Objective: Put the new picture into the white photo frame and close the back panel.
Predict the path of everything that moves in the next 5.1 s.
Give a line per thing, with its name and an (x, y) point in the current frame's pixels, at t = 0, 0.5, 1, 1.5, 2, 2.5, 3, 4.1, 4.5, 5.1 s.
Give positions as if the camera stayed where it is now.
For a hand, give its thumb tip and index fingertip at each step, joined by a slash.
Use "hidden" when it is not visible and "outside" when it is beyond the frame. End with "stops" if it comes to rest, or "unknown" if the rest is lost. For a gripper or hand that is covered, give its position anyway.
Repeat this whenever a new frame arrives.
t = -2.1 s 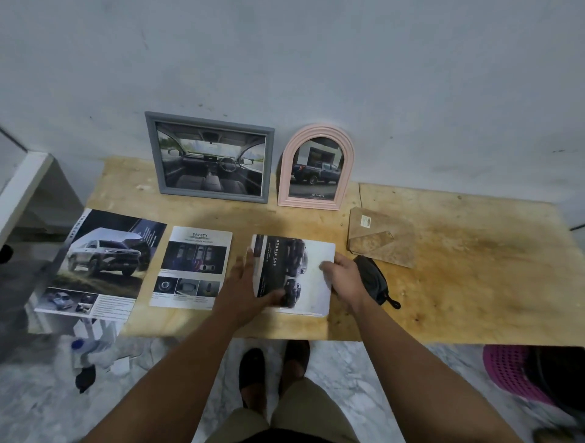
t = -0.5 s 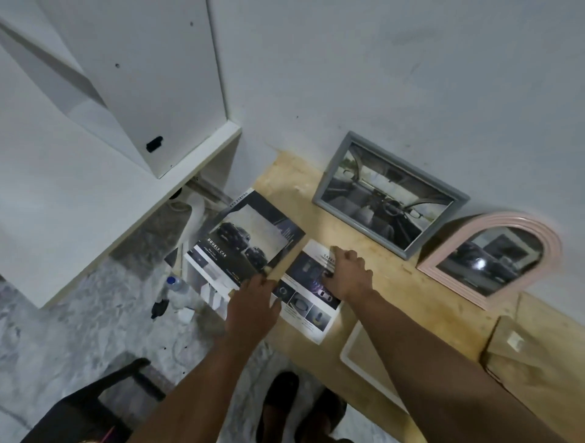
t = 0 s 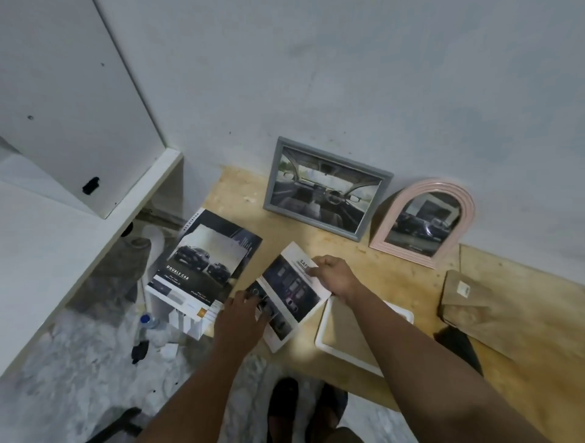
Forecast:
yellow truck and Safety picture: (286, 295) (362, 302) (370, 332) (368, 331) (366, 331) (364, 341) (364, 341) (364, 341) hidden hidden
brown back panel: (480, 313) (480, 313) (480, 313) (480, 313) (480, 313) (478, 312) (472, 315) (366, 323) (361, 327) (363, 329)
left hand: (266, 310)/(256, 299) (321, 283)/(316, 271) (334, 313)/(337, 305) (346, 320)/(340, 289) (350, 319)/(349, 297) (338, 300)/(332, 290) (338, 295)/(329, 284) (328, 315)/(327, 311) (328, 332)/(329, 314) (348, 368)/(350, 299)
right hand: (307, 271)/(311, 268) (403, 313)/(401, 311) (409, 354)/(409, 355) (400, 341)/(413, 322) (390, 346)/(399, 320) (499, 316)/(523, 325) (486, 316)/(534, 344) (409, 345)/(408, 340) (398, 347)/(414, 342) (392, 353)/(405, 330)

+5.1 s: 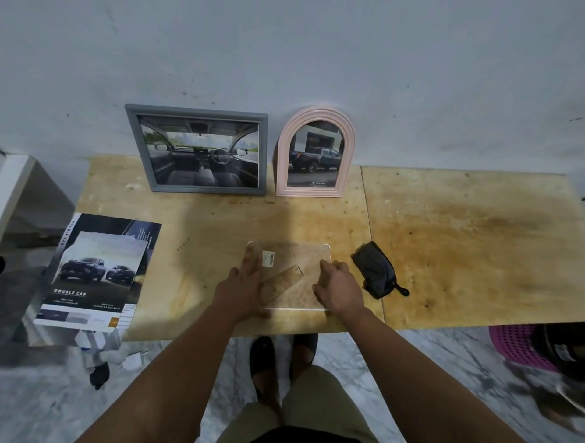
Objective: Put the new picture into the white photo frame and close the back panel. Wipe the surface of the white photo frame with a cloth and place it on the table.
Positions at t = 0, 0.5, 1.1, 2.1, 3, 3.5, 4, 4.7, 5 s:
yellow truck and Safety picture: hidden hidden hidden hidden hidden hidden (297, 217) (296, 239) (293, 240)
white photo frame: (289, 276) (289, 276) (289, 276) (289, 276) (289, 276) (292, 272) (294, 217) (296, 239) (293, 240)
black cloth: (376, 269) (376, 269) (376, 269) (376, 269) (376, 269) (376, 269) (376, 269) (376, 271) (383, 252)
left hand: (274, 316)/(262, 253) (272, 310)/(259, 254) (282, 283)/(262, 249) (257, 290)/(254, 268) (263, 291)/(255, 264) (269, 312)/(272, 280) (275, 225)/(276, 234) (279, 254)/(279, 254) (282, 259)/(263, 242)
right hand: (314, 286)/(322, 261) (320, 302)/(323, 269) (300, 288)/(310, 254) (314, 306)/(314, 293) (309, 310)/(314, 295) (341, 294)/(337, 296) (391, 223)/(383, 228) (374, 265)/(378, 262) (388, 246)/(377, 250)

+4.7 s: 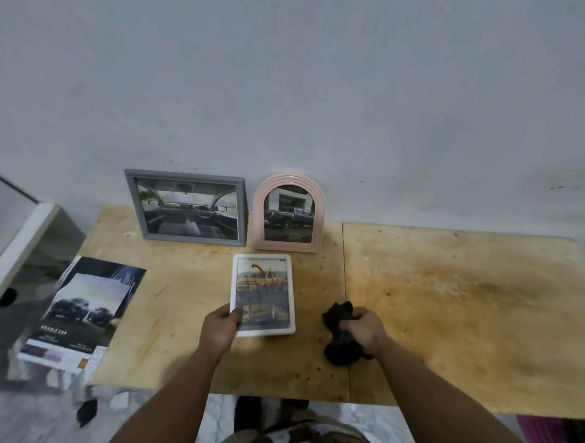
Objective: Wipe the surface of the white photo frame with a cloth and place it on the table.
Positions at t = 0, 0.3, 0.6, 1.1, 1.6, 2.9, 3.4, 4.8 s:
black cloth: (342, 334) (347, 315) (332, 313) (302, 334) (258, 270) (251, 279) (246, 330) (252, 285)
left hand: (241, 309)/(243, 309) (245, 314)/(231, 295) (235, 321)/(229, 298) (238, 343)/(225, 306) (240, 346)/(227, 296) stops
right hand: (340, 327)/(346, 323) (351, 309)/(343, 311) (338, 318)/(329, 310) (304, 344)/(303, 325) (259, 276)/(261, 265) (251, 281)/(255, 276) (247, 338)/(250, 333) (263, 298)/(255, 284)

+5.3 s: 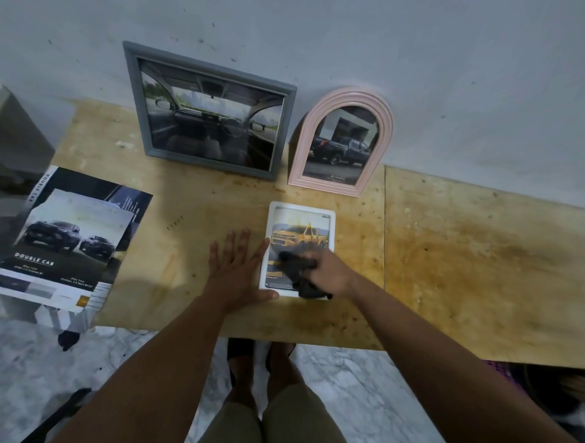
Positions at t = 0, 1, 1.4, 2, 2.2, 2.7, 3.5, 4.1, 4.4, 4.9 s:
black cloth: (298, 270) (308, 266) (314, 238) (319, 245) (316, 236) (328, 232) (278, 244) (297, 221) (285, 259) (291, 237)
right hand: (302, 274)/(290, 268) (307, 263)/(301, 261) (313, 243)/(316, 237) (324, 236)/(323, 239) (315, 239)/(320, 241) (336, 223)/(336, 237) (280, 250)/(281, 248) (301, 234)/(295, 229) (286, 279)/(280, 271) (298, 273)/(289, 236)

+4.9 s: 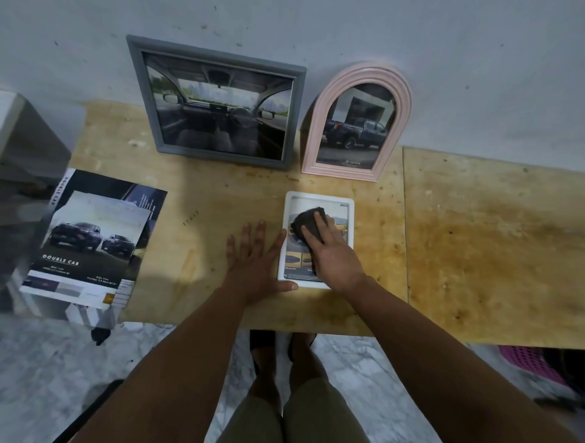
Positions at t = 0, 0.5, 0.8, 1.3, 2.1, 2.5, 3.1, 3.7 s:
yellow truck and Safety picture: (316, 240) (316, 240) (316, 240) (316, 240) (316, 240) (317, 242) (352, 240) (466, 159)
white photo frame: (316, 240) (316, 240) (316, 240) (316, 240) (316, 240) (317, 243) (353, 240) (467, 158)
black cloth: (308, 227) (305, 269) (322, 210) (328, 266) (414, 275) (424, 284) (453, 283) (453, 283)
left hand: (297, 284)/(280, 227) (296, 285)/(278, 228) (298, 284)/(279, 227) (298, 286)/(279, 229) (303, 264)/(282, 228) (301, 247)/(290, 234) (336, 237)/(330, 236) (467, 172)/(459, 156)
right hand: (317, 263)/(305, 225) (324, 283)/(302, 278) (336, 228)/(322, 214) (332, 272)/(334, 267) (404, 267)/(409, 263) (438, 272)/(446, 256) (380, 230)/(375, 236) (508, 157)/(512, 157)

